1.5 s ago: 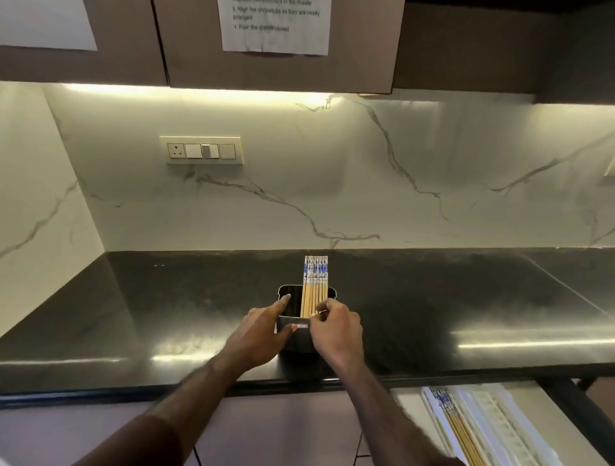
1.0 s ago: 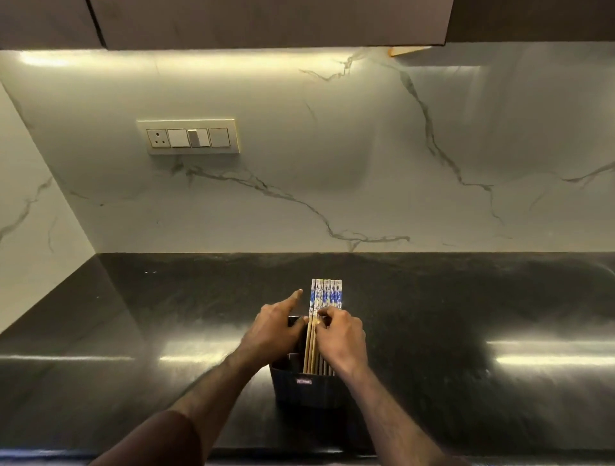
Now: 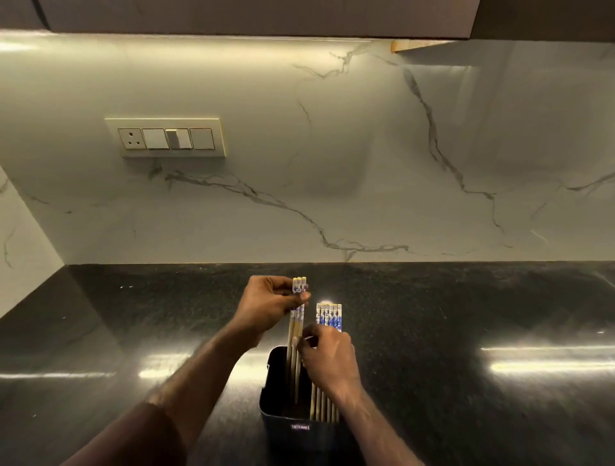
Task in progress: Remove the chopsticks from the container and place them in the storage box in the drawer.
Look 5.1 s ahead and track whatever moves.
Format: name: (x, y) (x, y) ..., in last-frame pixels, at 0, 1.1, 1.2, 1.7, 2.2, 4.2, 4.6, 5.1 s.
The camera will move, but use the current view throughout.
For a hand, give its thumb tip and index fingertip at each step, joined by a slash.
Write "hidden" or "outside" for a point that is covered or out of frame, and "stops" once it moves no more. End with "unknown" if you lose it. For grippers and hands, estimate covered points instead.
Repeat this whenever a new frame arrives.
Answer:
bunch of wooden chopsticks with blue-white tops: (295, 336) outside outside hidden hidden outside outside outside
left hand: (309, 298)/(308, 287) (219, 385)/(230, 351) (253, 449)/(262, 403) outside outside outside outside outside
right hand: (296, 335)/(297, 332) outside outside outside unknown

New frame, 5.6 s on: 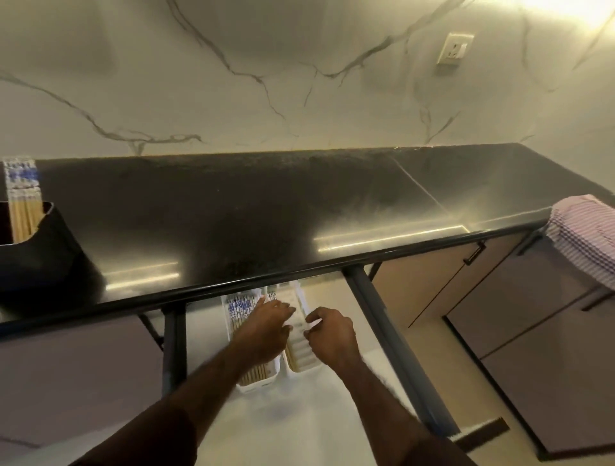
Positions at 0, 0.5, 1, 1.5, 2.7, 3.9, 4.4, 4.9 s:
bunch of wooden chopsticks with blue-white tops: (17, 207) (17, 207) (17, 207) (17, 207) (13, 204) outside outside outside
left hand: (292, 322)/(297, 302) (196, 331)/(203, 290) outside outside (6, 180)/(1, 150) outside outside outside
right hand: (304, 329)/(307, 318) (224, 338)/(221, 316) outside outside (3, 214)/(4, 207) outside outside outside

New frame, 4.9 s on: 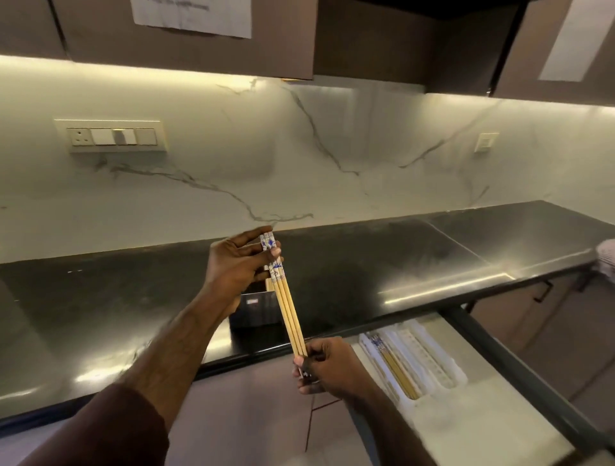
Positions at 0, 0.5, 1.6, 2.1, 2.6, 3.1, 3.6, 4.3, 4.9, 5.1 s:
bunch of wooden chopsticks with blue-white tops: (286, 306) (465, 352) (470, 361) (442, 352) (428, 362) (422, 365) (420, 367) (436, 366) stops
left hand: (278, 253)/(272, 230) (464, 314)/(451, 297) (465, 346)/(460, 346) (438, 341)/(430, 335) (429, 354)/(419, 345) (432, 356)/(418, 335) (428, 362)/(417, 342) (440, 356)/(435, 336) (459, 357)/(449, 327) (414, 343)/(404, 310)
right hand: (295, 358)/(293, 358) (485, 416)/(488, 430) (492, 387)/(494, 394) (461, 371)/(462, 372) (438, 374)/(438, 376) (433, 368)/(433, 371) (432, 369)/(430, 367) (452, 352)/(453, 345) (480, 354)/(475, 335) (442, 342)/(434, 321)

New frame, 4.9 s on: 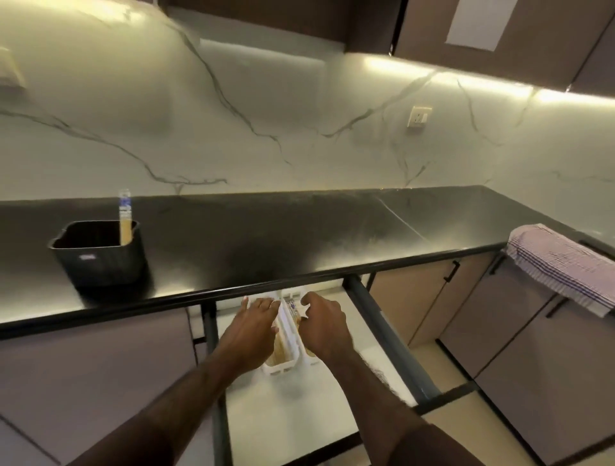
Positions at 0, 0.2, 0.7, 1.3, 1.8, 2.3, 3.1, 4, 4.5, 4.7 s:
bunch of wooden chopsticks with blue-white tops: (126, 224) (126, 224) (126, 224) (126, 224) (131, 232) (97, 206) (152, 230) (332, 328) (324, 335) (319, 328)
left hand: (279, 321)/(281, 291) (219, 302)/(219, 268) (59, 263)/(64, 230) (77, 223)/(82, 200) (117, 201)/(110, 185) (94, 171)/(97, 165) (123, 168)/(131, 163) (320, 293)/(318, 289) (315, 313)/(314, 313) (312, 309)/(312, 311)
right hand: (295, 317)/(302, 299) (241, 301)/(244, 280) (78, 259)/(84, 242) (100, 221)/(110, 208) (120, 208)/(126, 204) (89, 192)/(89, 186) (157, 278)/(161, 276) (348, 367)/(349, 370) (333, 353)/(334, 358) (322, 343)/(329, 346)

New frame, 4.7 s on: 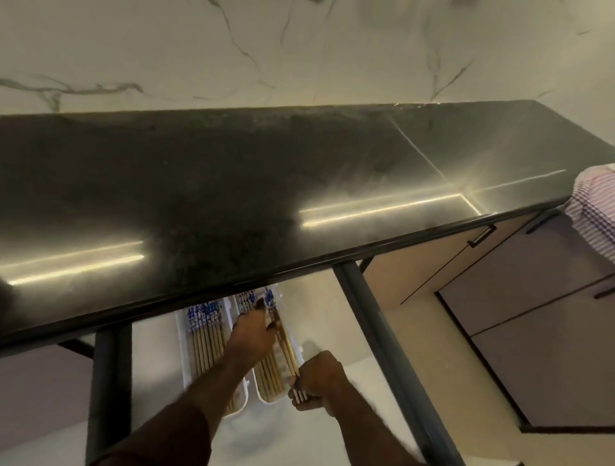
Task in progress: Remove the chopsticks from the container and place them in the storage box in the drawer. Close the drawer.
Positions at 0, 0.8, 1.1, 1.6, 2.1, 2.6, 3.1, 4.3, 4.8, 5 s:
bunch of wooden chopsticks with blue-white tops: (285, 346) (273, 343) (275, 344) (278, 352) (278, 352) (278, 352) (278, 352) hidden hidden hidden
kitchen drawer with black handle: (264, 404) (264, 404) (264, 404) (264, 404) (264, 404) (264, 404) (275, 419) (248, 330) (245, 303) (243, 300)
left hand: (274, 320)/(276, 320) (276, 319)/(272, 303) (277, 328)/(277, 305) (274, 346)/(276, 310) outside/(268, 439) outside outside (179, 441)/(137, 402) (171, 374)/(126, 344) (172, 368)/(128, 339)
right hand: (286, 382)/(298, 378) (280, 352)/(280, 349) (274, 358)/(279, 349) (289, 358)/(294, 347) outside/(326, 460) outside outside (267, 399)/(268, 387) (255, 334)/(251, 322) (255, 331)/(250, 312)

